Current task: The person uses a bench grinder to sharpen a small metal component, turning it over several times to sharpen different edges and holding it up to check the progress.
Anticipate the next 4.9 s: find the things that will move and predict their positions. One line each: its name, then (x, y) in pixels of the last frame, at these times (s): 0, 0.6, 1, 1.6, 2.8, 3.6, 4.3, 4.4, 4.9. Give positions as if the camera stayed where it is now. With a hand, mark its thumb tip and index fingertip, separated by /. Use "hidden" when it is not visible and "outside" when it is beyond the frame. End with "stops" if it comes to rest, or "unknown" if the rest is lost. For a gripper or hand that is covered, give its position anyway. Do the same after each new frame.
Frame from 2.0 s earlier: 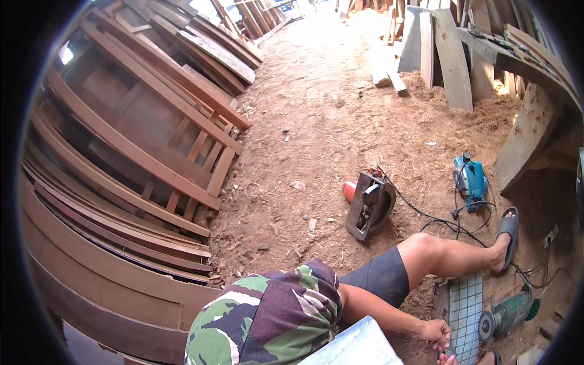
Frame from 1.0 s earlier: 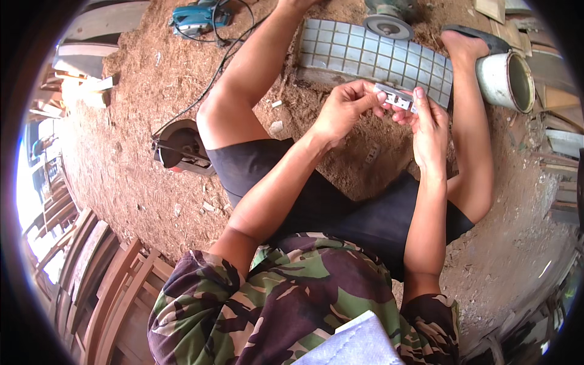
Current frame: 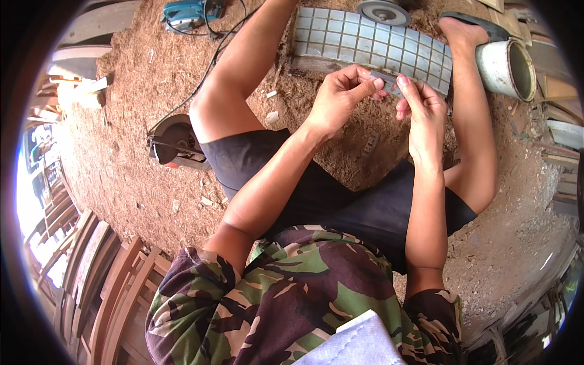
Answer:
small slotted metal planer blade: (391, 85) (412, 103) (406, 110) (410, 126) (404, 122) (406, 124) (401, 121) stops
left hand: (379, 82)/(378, 85) (396, 104)/(390, 106) (386, 111)/(383, 111) (394, 129)/(390, 123) (385, 116)/(390, 114) (390, 122)/(390, 121) (380, 115)/(381, 114) (380, 115)/(381, 114) (385, 120)/(382, 116)
right hand: (402, 78)/(399, 87) (439, 88)/(428, 97) (433, 97)/(423, 100) (421, 107)/(423, 121) (432, 115)/(425, 125) (419, 110)/(419, 129) (430, 114)/(422, 127) (429, 115)/(421, 127) (408, 97)/(414, 122)

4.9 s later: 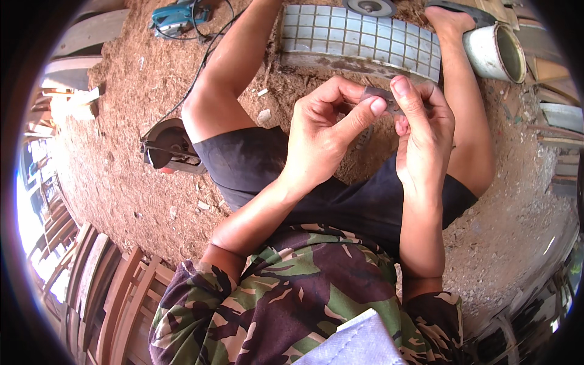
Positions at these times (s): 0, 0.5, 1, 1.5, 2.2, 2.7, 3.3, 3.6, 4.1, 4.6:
small slotted metal planer blade: (391, 101) (356, 34) (342, 24) (343, 20) (345, 20) (349, 19) (352, 19) (353, 19) (356, 20) (359, 21)
left hand: (375, 104)/(373, 100) (341, 31)/(342, 33) (330, 21)/(323, 22) (328, 22)/(324, 23) (329, 22)/(324, 23) (333, 21)/(328, 22) (335, 20)/(330, 22) (337, 20)/(331, 21) (338, 21)/(334, 22) (344, 20)/(337, 20)
right hand: (397, 79)/(405, 104) (374, 36)/(369, 36) (357, 26)/(359, 25) (360, 21)/(360, 22) (362, 23)/(362, 23) (365, 23)/(366, 23) (369, 23)/(369, 23) (370, 24)/(370, 25) (372, 23)/(373, 25) (374, 24)/(376, 27)

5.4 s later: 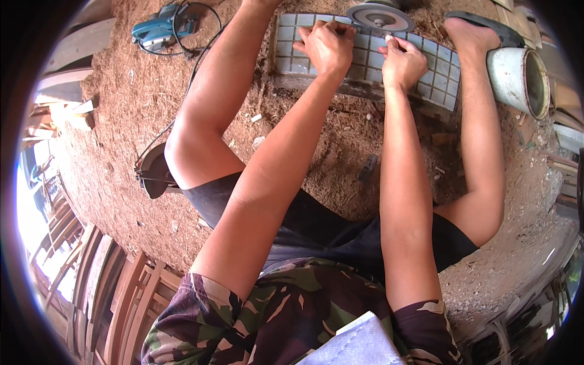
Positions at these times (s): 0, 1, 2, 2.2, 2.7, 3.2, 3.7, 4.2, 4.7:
small slotted metal planer blade: (371, 32) (376, 33) (381, 34) (384, 35) (385, 35) (390, 37) (396, 38) (353, 31) (354, 30)
left hand: (352, 30)/(347, 30) (357, 31)/(350, 30) (363, 32)/(355, 31) (364, 34)/(356, 33) (367, 35)/(360, 34) (371, 36)/(363, 35) (377, 38)/(372, 38) (335, 33)/(328, 33) (335, 31)/(327, 32)
right hand: (390, 37)/(389, 39) (393, 37)/(393, 39) (399, 38)/(398, 41) (400, 39)/(400, 42) (403, 40)/(403, 43) (406, 42)/(406, 44) (412, 46)/(413, 46) (372, 34)/(374, 35) (373, 33)/(374, 33)

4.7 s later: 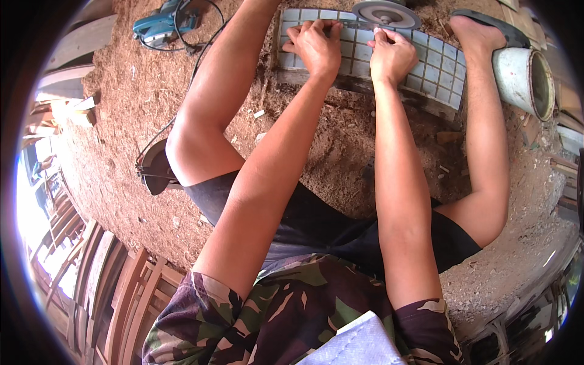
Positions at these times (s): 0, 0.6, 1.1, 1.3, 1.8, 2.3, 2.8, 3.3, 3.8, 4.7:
small slotted metal planer blade: (359, 26) (361, 24) (363, 25) (364, 25) (369, 26) (372, 27) (376, 28) (379, 29) (387, 31) (396, 33)
left hand: (339, 27)/(332, 28) (342, 23)/(335, 24) (344, 23)/(336, 24) (344, 24)/(338, 25) (348, 26)/(341, 27) (352, 26)/(345, 27) (355, 24)/(349, 26) (357, 27)/(351, 28) (366, 27)/(359, 28) (376, 32)/(369, 32)
right hand: (378, 29)/(379, 30) (380, 29)/(380, 30) (382, 29)/(382, 30) (383, 30)/(384, 31) (387, 30)/(387, 31) (390, 31)/(390, 33) (394, 32)/(394, 34) (397, 34)/(396, 35) (405, 36)/(404, 38) (414, 38)/(412, 40)

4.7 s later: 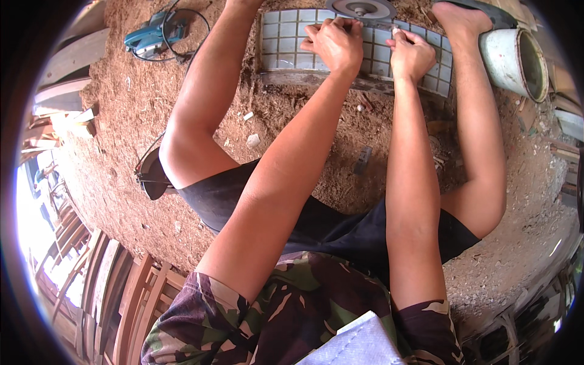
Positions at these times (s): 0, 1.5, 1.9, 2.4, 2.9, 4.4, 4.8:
small slotted metal planer blade: (378, 26) (419, 51) hidden hidden hidden (369, 174) (360, 179)
left hand: (357, 27)/(351, 27) (403, 48)/(399, 51) (421, 84)/(418, 74) (403, 122)/(402, 109) (382, 117)/(382, 103) (327, 170)/(328, 173) (328, 165)/(321, 170)
right hand: (396, 29)/(395, 31) (429, 58)/(434, 62) (530, 53)/(536, 58) (488, 12)/(491, 10) (498, 31)/(495, 32) (431, 178)/(427, 128) (428, 203)/(427, 146)

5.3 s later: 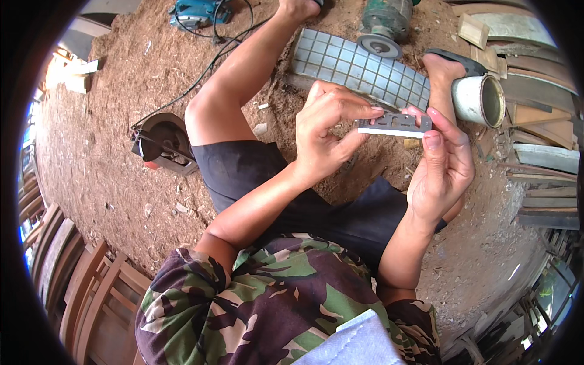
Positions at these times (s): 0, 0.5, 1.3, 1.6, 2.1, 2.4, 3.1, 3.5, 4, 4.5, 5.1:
small slotted metal planer blade: (395, 125) (403, 121) (397, 122) (397, 121) (397, 126) (395, 127) (392, 129) (392, 129) (390, 132) (384, 137) (384, 137)
left hand: (369, 127)/(373, 115) (383, 123)/(375, 121) (380, 120)/(375, 121) (380, 120)/(375, 122) (384, 125)/(380, 129) (382, 126)/(377, 131) (379, 125)/(373, 129) (379, 125)/(374, 129) (379, 131)/(373, 134) (377, 118)/(366, 136) (376, 121)/(369, 135)
right hand: (428, 131)/(431, 111) (424, 114)/(419, 130) (410, 115)/(415, 129) (411, 114)/(414, 127) (411, 115)/(416, 129) (409, 119)/(416, 131) (414, 120)/(413, 130) (411, 121)/(413, 132) (401, 123)/(407, 135) (390, 126)/(404, 139) (391, 126)/(402, 136)

